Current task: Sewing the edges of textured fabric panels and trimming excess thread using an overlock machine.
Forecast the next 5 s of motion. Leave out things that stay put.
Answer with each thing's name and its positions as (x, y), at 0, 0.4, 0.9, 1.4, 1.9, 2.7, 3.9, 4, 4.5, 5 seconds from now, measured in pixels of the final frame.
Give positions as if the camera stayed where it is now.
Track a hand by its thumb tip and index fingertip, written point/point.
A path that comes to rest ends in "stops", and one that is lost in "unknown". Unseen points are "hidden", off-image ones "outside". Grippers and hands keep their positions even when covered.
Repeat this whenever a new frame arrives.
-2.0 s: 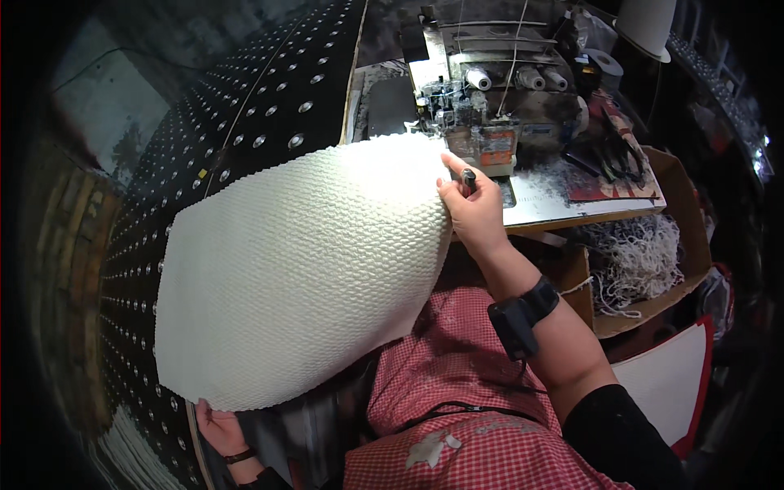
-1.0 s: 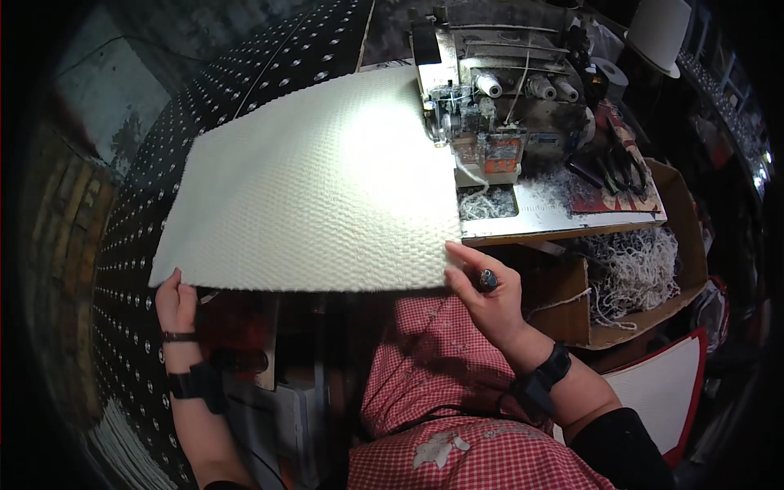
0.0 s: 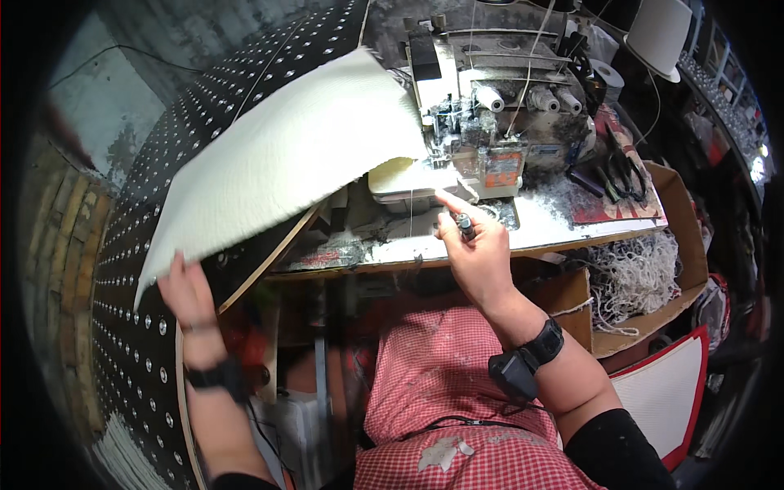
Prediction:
white textured fabric panel: (282, 159) (274, 264) (285, 291) (322, 332) (314, 328) (331, 303) (331, 192) (334, 175) (324, 126) (289, 242)
small red and black thread trimming tool: (466, 227) (279, 400) (433, 193) (459, 243) (463, 290) (473, 328) (495, 294) (492, 273) (456, 207) (472, 239)
left hand: (175, 253)/(175, 240) (222, 465)/(192, 424) (197, 445)/(196, 415) unknown
right hand: (443, 221)/(441, 198) (294, 398)/(275, 383) (400, 196)/(413, 175) (431, 243)/(434, 207) (433, 297)/(436, 246) (441, 327)/(451, 276) (457, 287)/(453, 277) (456, 268)/(453, 259) (443, 202)/(442, 186) (452, 231)/(452, 205)

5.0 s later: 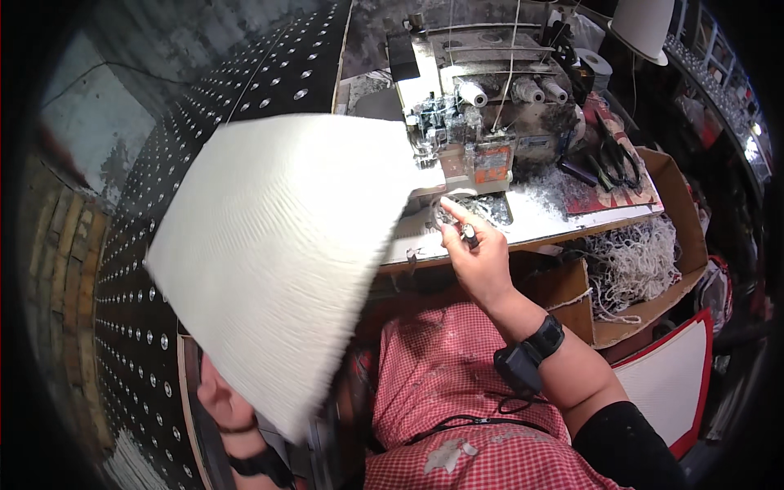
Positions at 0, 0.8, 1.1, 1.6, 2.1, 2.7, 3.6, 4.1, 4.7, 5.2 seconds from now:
white textured fabric panel: (288, 245) (314, 305) (312, 284) (315, 228) (312, 170) (275, 170) (307, 317) (313, 291) (318, 279) (329, 228)
small red and black thread trimming tool: (468, 235) (461, 235) (466, 250) (481, 266) (472, 217) (452, 229) (449, 217) (464, 278) (466, 355) (489, 339)
left hand: (215, 371)/(218, 337) (211, 423)/(202, 405) (197, 388)/(192, 368) (187, 307)/(189, 297) (193, 241)/(196, 236) (183, 312)/(187, 292) (227, 471)/(226, 429) (258, 445)/(244, 402) (214, 439)/(232, 370) (209, 299)/(228, 276)
right hand: (448, 229)/(447, 203) (429, 234)/(431, 200) (432, 250)/(435, 212) (445, 268)/(446, 232) (447, 216)/(443, 209) (425, 221)/(423, 201) (423, 218)/(426, 191) (433, 276)/(438, 226) (434, 372)/(435, 299) (451, 340)/(451, 296)

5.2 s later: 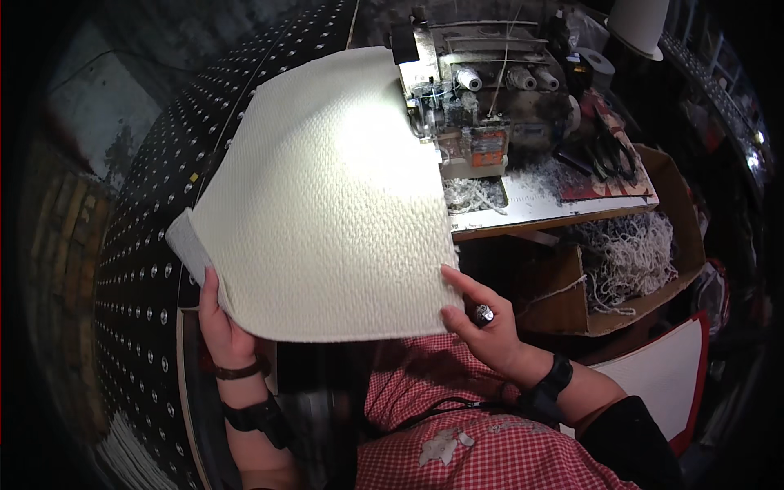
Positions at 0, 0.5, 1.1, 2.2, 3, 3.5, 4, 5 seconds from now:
white textured fabric panel: (328, 202) (333, 149) (330, 95) (298, 103) (304, 102) (300, 101) (290, 96) (518, 248)
small red and black thread trimming tool: (481, 315) (496, 294) (497, 285) (400, 176) (391, 169) (375, 163) (356, 139) (633, 425)
left hand: (208, 271)/(227, 251) (237, 187)/(240, 177) (257, 118)/(256, 123) (358, 161)/(357, 144) (357, 148)/(350, 140) (352, 141)/(344, 135) (336, 132)/(329, 124) (478, 469)/(628, 304)
right hand: (444, 315)/(445, 272) (462, 282)/(453, 261) (468, 277)/(459, 260) (404, 154)/(380, 181) (393, 151)/(382, 177) (377, 146)/(365, 171) (347, 144)/(359, 134) (604, 423)/(614, 410)

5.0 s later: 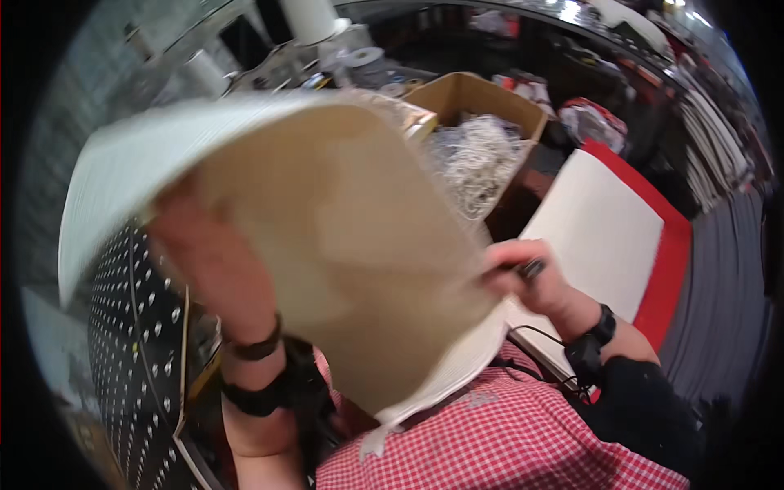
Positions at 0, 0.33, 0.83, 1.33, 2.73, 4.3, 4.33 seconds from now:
white textured fabric panel: (318, 233) (599, 248) (589, 255) (530, 215) stops
small red and black thread trimming tool: (521, 269) (640, 316) (647, 294) (653, 277) (358, 308) hidden hidden
left hand: (174, 286)/(177, 205) (497, 270)/(514, 237) (414, 289)/(419, 273) (370, 307)/(375, 291) unknown
right hand: (489, 291)/(474, 273) (630, 310)/(629, 311) (640, 287)/(641, 295) (645, 277)/(649, 280) (353, 316)/(352, 309) (256, 246)/(247, 264) (255, 245)/(245, 264)

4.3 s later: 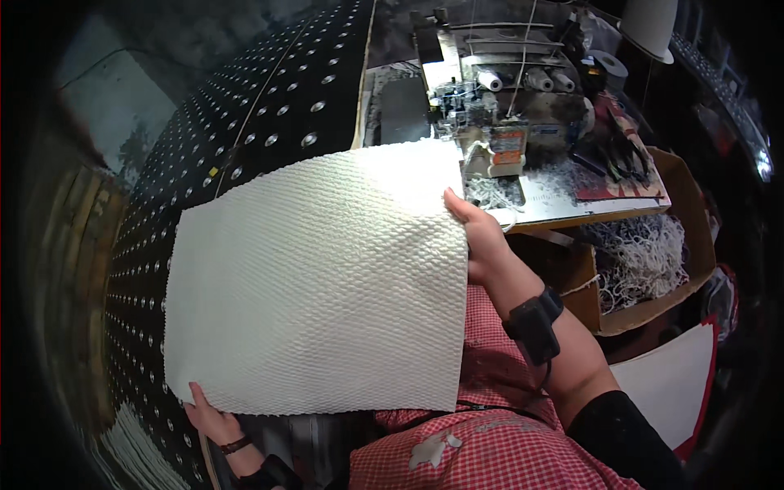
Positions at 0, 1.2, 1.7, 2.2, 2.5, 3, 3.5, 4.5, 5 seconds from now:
white textured fabric panel: (322, 284) (336, 204) (340, 148) (316, 121) (284, 209) (328, 232) (336, 277) (342, 248) (348, 205)
small red and black thread trimming tool: hidden (491, 238) (488, 203) (469, 200) (329, 309) (463, 205) (472, 199) (485, 336) (501, 319)
left hand: (190, 384)/(189, 378) (191, 283)/(195, 276) (204, 215)/(211, 213) (201, 202)/(205, 206) (217, 381)/(217, 366) (216, 370)/(232, 336) (239, 434)/(242, 392) (218, 385)/(236, 328) (222, 290)/(215, 271)
right hand: (448, 191)/(419, 199) (459, 238)/(464, 200) (464, 196)/(461, 189) (450, 192)/(451, 166) (332, 309)/(312, 276) (417, 218)/(428, 206) (448, 198)/(450, 172) (453, 360)/(455, 280) (462, 325)/(462, 286)

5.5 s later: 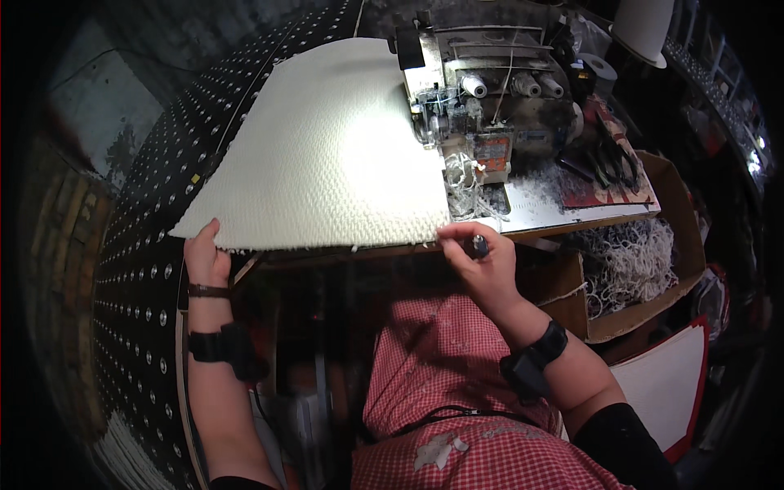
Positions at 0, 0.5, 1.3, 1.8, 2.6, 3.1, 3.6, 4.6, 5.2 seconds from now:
white textured fabric panel: (325, 157) (327, 114) (295, 249) (298, 254) (317, 194) (324, 139) (280, 157) (310, 300) (314, 254)
small red and black thread trimming tool: (477, 246) (455, 191) (441, 200) (459, 208) (473, 254) (466, 193) (442, 217) (452, 213) (462, 293)
left hand: (217, 218)/(208, 204) (228, 161)/(224, 157) (230, 364)/(218, 343) (197, 390)/(193, 370) (185, 271)/(190, 262) (190, 224)/(190, 220) (182, 296)/(189, 281) (216, 460)/(221, 419) (245, 407)/(243, 363)
right hand: (447, 240)/(443, 233) (440, 186)/(440, 169) (410, 196)/(412, 172) (429, 206)/(430, 179) (439, 248)/(437, 222) (432, 192)/(427, 187) (406, 207)/(402, 186) (424, 209)/(429, 180) (427, 308)/(433, 234)

